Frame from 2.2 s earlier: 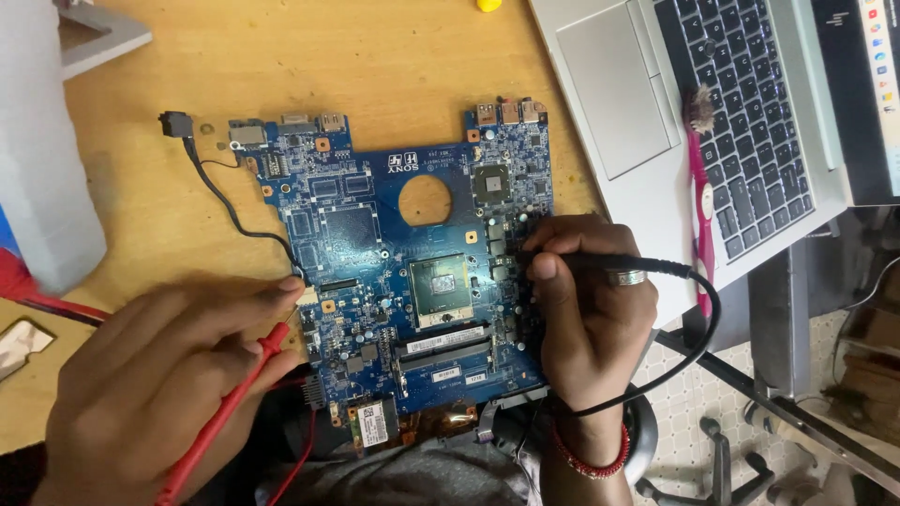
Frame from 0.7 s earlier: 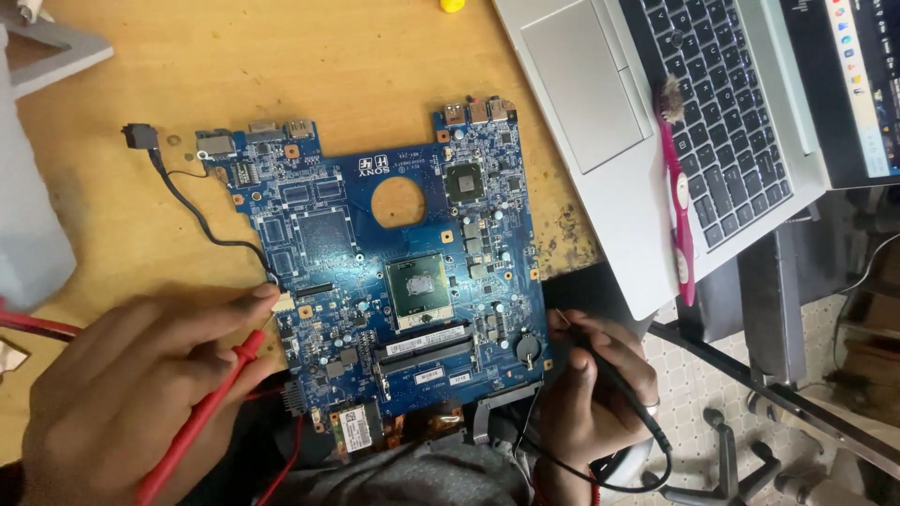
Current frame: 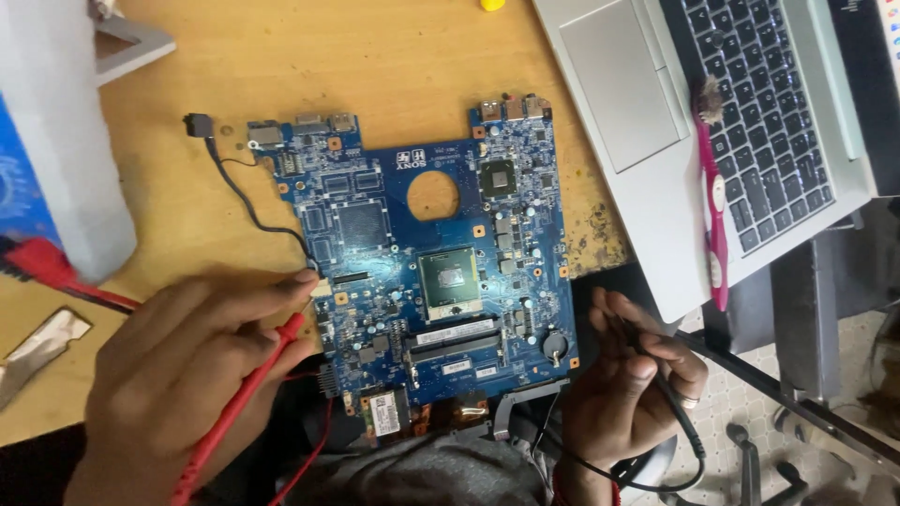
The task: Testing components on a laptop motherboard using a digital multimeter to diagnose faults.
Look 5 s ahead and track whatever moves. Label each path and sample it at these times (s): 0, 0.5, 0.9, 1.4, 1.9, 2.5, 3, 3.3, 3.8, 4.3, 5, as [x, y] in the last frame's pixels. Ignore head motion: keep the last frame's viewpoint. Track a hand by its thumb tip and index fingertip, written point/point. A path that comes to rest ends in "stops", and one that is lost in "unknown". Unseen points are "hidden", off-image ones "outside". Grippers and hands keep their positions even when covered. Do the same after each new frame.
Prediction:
red multimeter probe: [243, 394] [249, 388] [243, 389] [238, 393] [216, 408] [240, 386] [249, 393] stops
black multimeter probe: [652, 370] [636, 377] [620, 394] [549, 380] [434, 392] [314, 405] hidden hidden hidden hidden hidden
left hand: [320, 329]/[253, 375] [310, 334]/[248, 371] [301, 337]/[239, 374] [297, 340]/[234, 374] [285, 341]/[240, 367] [304, 334]/[260, 375] [307, 340]/[254, 373] [306, 339]/[253, 371] [304, 339]/[249, 372] [303, 339]/[249, 371] [303, 341]/[245, 378]
right hand: [646, 363]/[650, 344] [621, 347]/[643, 346] [582, 355]/[612, 362] [511, 339]/[519, 330] [380, 372]/[375, 346] [320, 471]/[296, 436] [280, 451]/[275, 418] [274, 458]/[279, 406] [260, 436]/[277, 393] [258, 434]/[274, 389] [247, 452]/[271, 392]

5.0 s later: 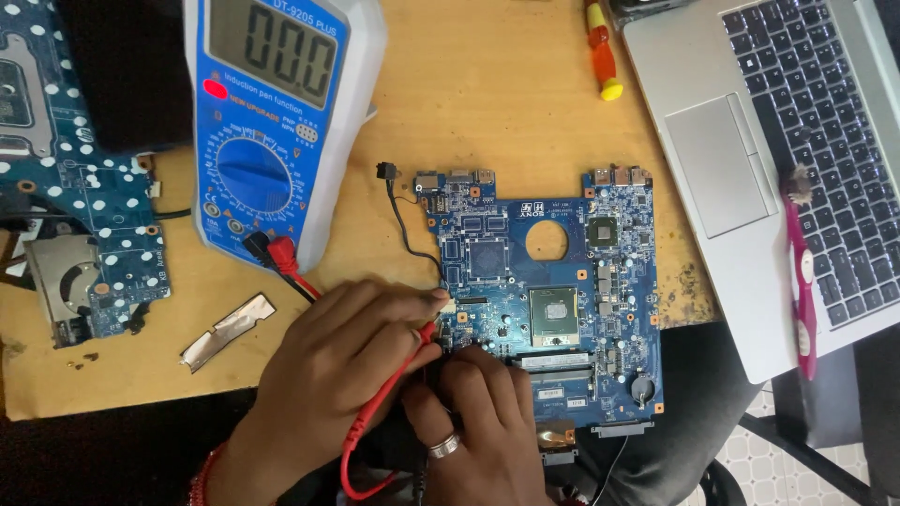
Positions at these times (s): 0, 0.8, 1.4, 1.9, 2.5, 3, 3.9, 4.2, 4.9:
blue Sony laptop motherboard: [544, 302] [544, 302] [544, 302] [549, 313] [553, 319] [566, 306] [697, 290] [702, 329] [680, 373]
red multimeter probe: [395, 377] [396, 378] [392, 385] [389, 385] [396, 389] [345, 383] [356, 331] [348, 324] [344, 326]
black multimeter probe: hidden [713, 454] [657, 419] [660, 409] [660, 408] [688, 409] [705, 458] [740, 484] [750, 504]
left hand: [440, 341]/[398, 363] [443, 344]/[403, 359] [439, 354]/[397, 372] [441, 356]/[396, 374] [447, 363]/[405, 379] [402, 352]/[376, 348] [378, 335]/[358, 319] [354, 330]/[347, 336] [368, 332]/[352, 332]
right hand: [395, 423]/[406, 381] [707, 433]/[658, 404] [619, 433]/[614, 438] [617, 428]/[622, 426] [622, 432]/[623, 415] [632, 454]/[642, 410] [690, 421]/[705, 408] [717, 451]/[744, 434] [720, 475]/[752, 453]

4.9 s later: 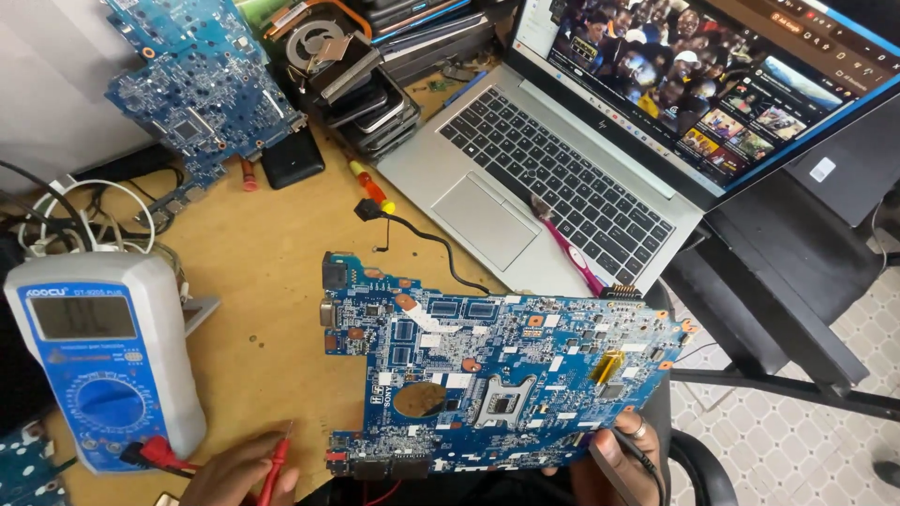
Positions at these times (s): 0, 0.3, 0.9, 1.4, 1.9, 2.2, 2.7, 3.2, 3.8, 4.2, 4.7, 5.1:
blue Sony laptop motherboard: [492, 377] [489, 378] [446, 398] [415, 400] [387, 396] [382, 409] stops
red multimeter probe: [273, 475] [273, 473] [265, 494] outside [319, 465] [381, 408] [391, 340] [390, 332] [392, 332] [394, 339] stops
black multimeter probe: [633, 451] [630, 452] [569, 487] [564, 473] [558, 454] [554, 441] [538, 389] [510, 339] [507, 333] [508, 339] stops
left hand: [297, 469]/[285, 476] [298, 471]/[283, 468] [293, 486]/[293, 460] [296, 497]/[293, 472] [375, 443]/[349, 402] [439, 390]/[427, 357] [427, 327]/[421, 314] [420, 316]/[406, 329] [423, 314]/[400, 330] [425, 317]/[402, 334] stops
right hand: [605, 440]/[614, 408] [605, 443]/[609, 408] [546, 485]/[538, 452] [524, 505]/[507, 476] outside/[454, 498] [557, 458]/[549, 419] [513, 388]/[522, 389] [481, 335]/[485, 330] [474, 333]/[480, 329] [476, 339]/[486, 331] stops

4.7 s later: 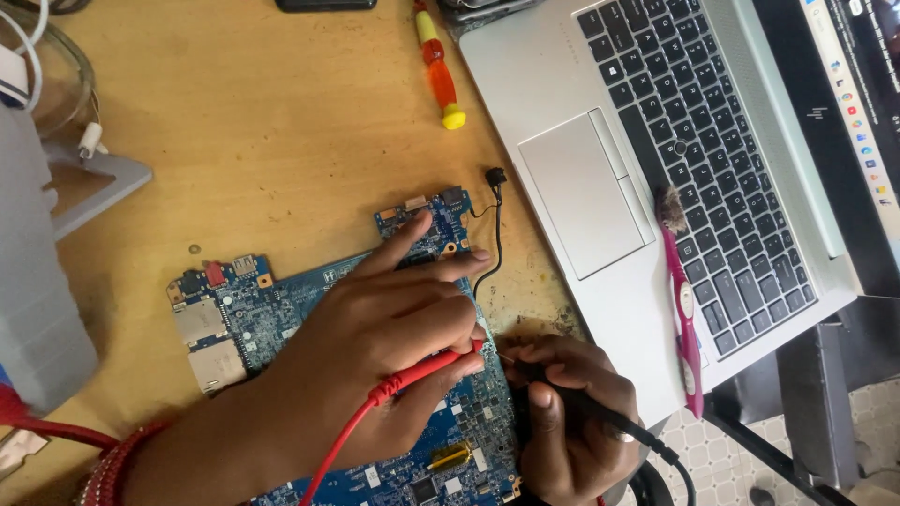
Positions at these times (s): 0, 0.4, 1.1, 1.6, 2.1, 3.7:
red multimeter probe: [426, 368] [427, 369] [426, 369] [425, 369] [378, 337] hidden
black multimeter probe: [588, 405] [584, 409] [573, 419] [571, 419] [577, 416] [541, 458]
left hand: [486, 349]/[444, 369] [486, 348]/[448, 365] [483, 350]/[445, 363] [482, 350]/[449, 364] [452, 307]/[461, 284] unknown
right hand: [541, 387]/[553, 378] [539, 390]/[550, 381] [526, 397]/[535, 387] [528, 396]/[534, 387] [553, 402]/[563, 384] [528, 460]/[546, 443]

